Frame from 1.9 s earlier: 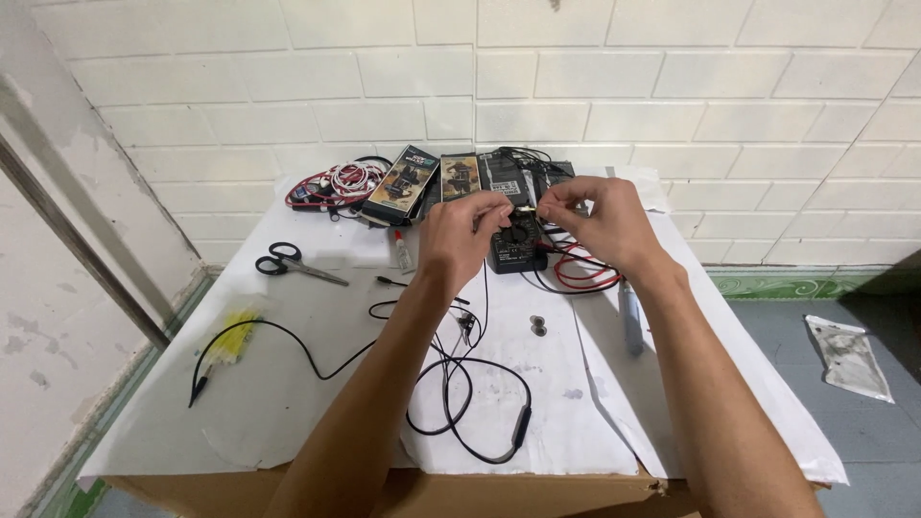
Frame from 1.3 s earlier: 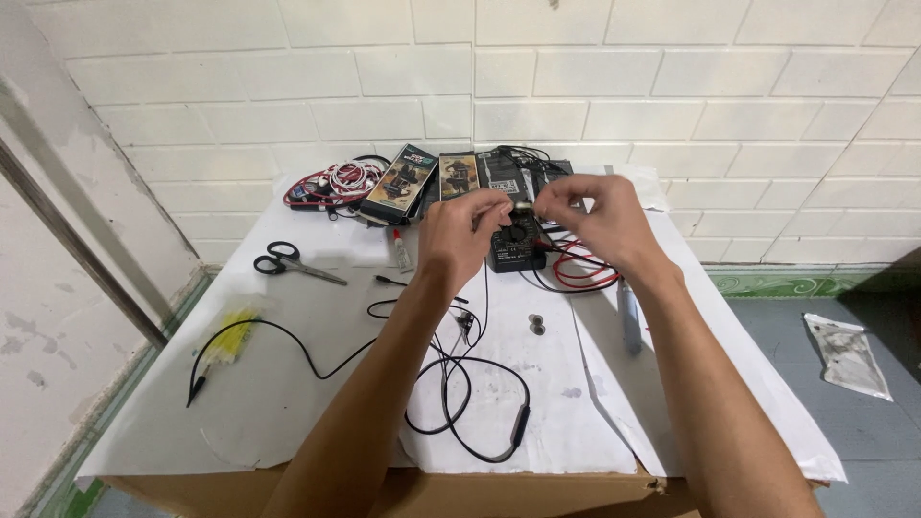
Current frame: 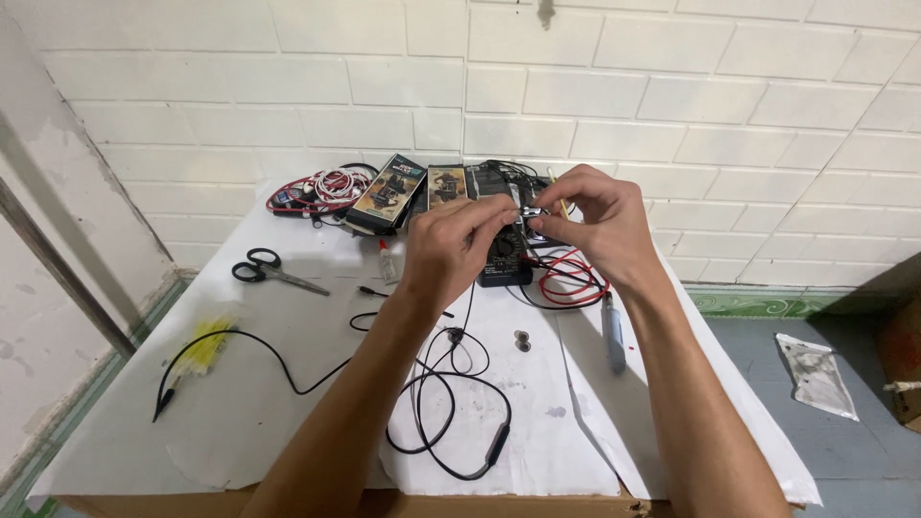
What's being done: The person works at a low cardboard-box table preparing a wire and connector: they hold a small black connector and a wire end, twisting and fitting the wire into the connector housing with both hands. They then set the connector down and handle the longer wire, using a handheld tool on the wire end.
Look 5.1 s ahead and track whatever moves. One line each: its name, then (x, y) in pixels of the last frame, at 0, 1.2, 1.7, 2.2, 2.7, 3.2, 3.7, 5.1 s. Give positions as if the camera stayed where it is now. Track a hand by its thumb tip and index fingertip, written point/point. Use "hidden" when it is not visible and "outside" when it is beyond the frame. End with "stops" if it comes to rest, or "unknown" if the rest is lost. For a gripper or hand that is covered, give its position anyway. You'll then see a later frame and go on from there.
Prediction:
black wired earphone: (527, 213) (529, 197) (532, 202) (533, 194) (501, 213) (491, 211) (485, 204) (489, 203)
yellow cotton swab: (563, 210) (563, 205) (564, 207) (567, 201) (542, 209) (504, 211) (513, 206) (536, 208)
left hand: (506, 211)/(513, 196) (507, 203)/(520, 173) (524, 205)/(526, 191) (513, 210)/(511, 198) (485, 210)/(486, 204) (477, 197)/(480, 194) (474, 193)/(477, 184) (481, 202)/(482, 192)
right hand: (529, 229)/(534, 201) (530, 219)/(536, 193) (532, 221)/(537, 196) (532, 209)/(540, 191) (543, 201)/(553, 141) (505, 221)/(501, 212) (520, 214)/(515, 202) (518, 213)/(515, 204)

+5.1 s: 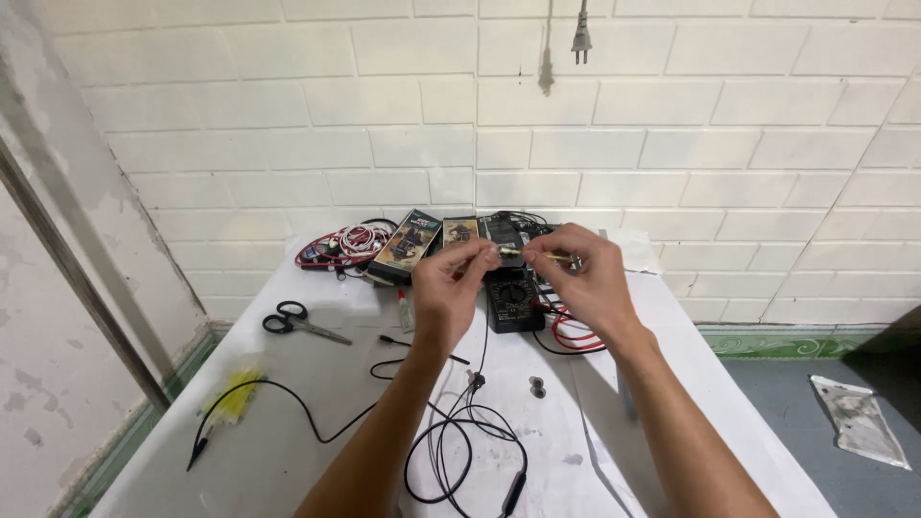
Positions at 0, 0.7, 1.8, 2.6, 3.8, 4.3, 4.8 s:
black wired earphone: (501, 250) (491, 246) (492, 245) (501, 254) (489, 250) (491, 251) (511, 266)
yellow cotton swab: (544, 255) (542, 247) (512, 256) (520, 252) (516, 260) (539, 251) (528, 244)
left hand: (494, 250)/(494, 241) (484, 245)/(484, 236) (483, 241)/(480, 232) (488, 247)/(491, 241) (476, 241)/(479, 233) (478, 257)/(485, 254) (495, 269)/(507, 271)
right hand: (528, 259)/(524, 251) (535, 253)/(528, 245) (517, 265)/(514, 255) (529, 254)/(523, 248) (528, 268)/(522, 262) (547, 244)/(533, 227) (515, 278)/(513, 257)

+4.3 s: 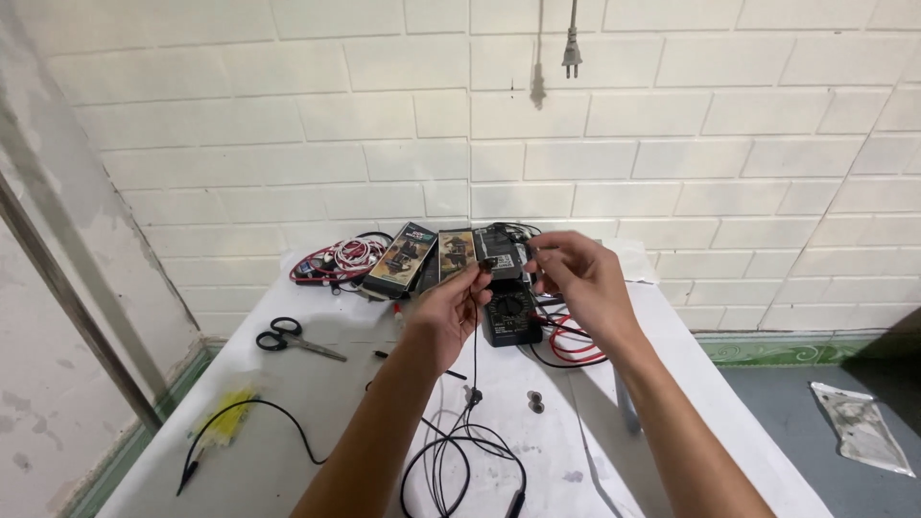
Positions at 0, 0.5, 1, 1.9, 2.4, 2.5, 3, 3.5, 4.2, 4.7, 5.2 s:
black wired earphone: (486, 265) (507, 279) (503, 276) (491, 282) (491, 280) (494, 282) (477, 280) (479, 280) (484, 284) stops
yellow cotton swab: (534, 265) (521, 258) (514, 268) (505, 284) (500, 283) (499, 287) (509, 310) (525, 379) (533, 383) stops
gray silicone ear tip: (534, 397) (534, 397) (534, 397) (534, 397) (534, 397) (534, 397) (534, 397) (534, 397) (513, 351) (525, 290) (518, 290)
left hand: (473, 271)/(481, 268) (490, 282)/(502, 285) (488, 270)/(493, 274) (475, 282)/(478, 287) (478, 280)/(480, 282) (480, 281)/(483, 283) (468, 273)/(469, 279) (468, 278)/(469, 284) (476, 275)/(477, 277) (475, 276)/(473, 278) (484, 274)/(478, 276)
right hand: (541, 257)/(527, 240) (510, 291)/(508, 271) (523, 278)/(511, 260) (529, 293)/(519, 282) (525, 293)/(512, 281) (522, 296)/(511, 284) (533, 315)/(523, 307) (520, 371)/(518, 363) (521, 371)/(521, 367) (530, 294)/(523, 283) (529, 294)/(523, 290)

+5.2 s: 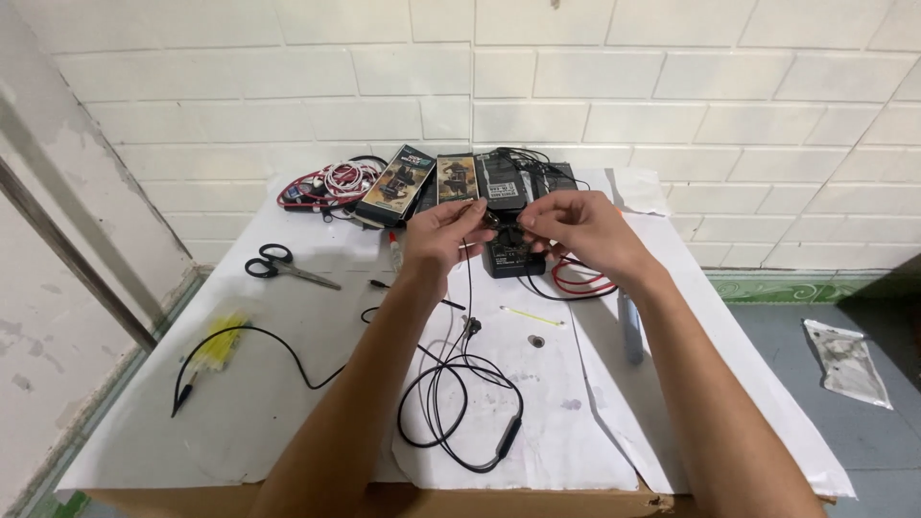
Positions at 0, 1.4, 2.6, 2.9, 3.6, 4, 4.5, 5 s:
black wired earphone: (489, 219) (507, 193) (515, 173) stops
gray silicone ear tip: (521, 219) (519, 190) (527, 170) stops
left hand: (484, 203)/(477, 206) (498, 196)/(497, 187) (513, 189)/(504, 168) (520, 189)/(507, 169) (525, 188)/(515, 167) stops
right hand: (532, 225)/(525, 221) (525, 204)/(526, 180) (540, 177)/(538, 162) (535, 176)/(535, 160) (549, 172)/(543, 159) stops

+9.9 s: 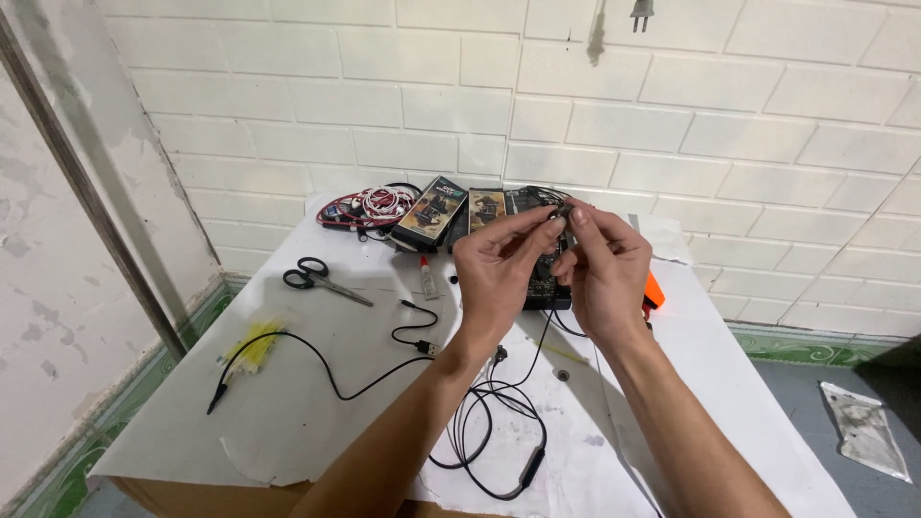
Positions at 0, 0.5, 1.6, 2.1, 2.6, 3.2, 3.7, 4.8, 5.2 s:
right hand: (580, 215)/(571, 204) (579, 214)/(569, 205) (581, 212)/(568, 201) (590, 209)/(578, 199) (594, 210)/(582, 202) (607, 210)/(587, 201) (637, 214)/(588, 200) (595, 210)/(585, 203) (598, 210)/(588, 202)

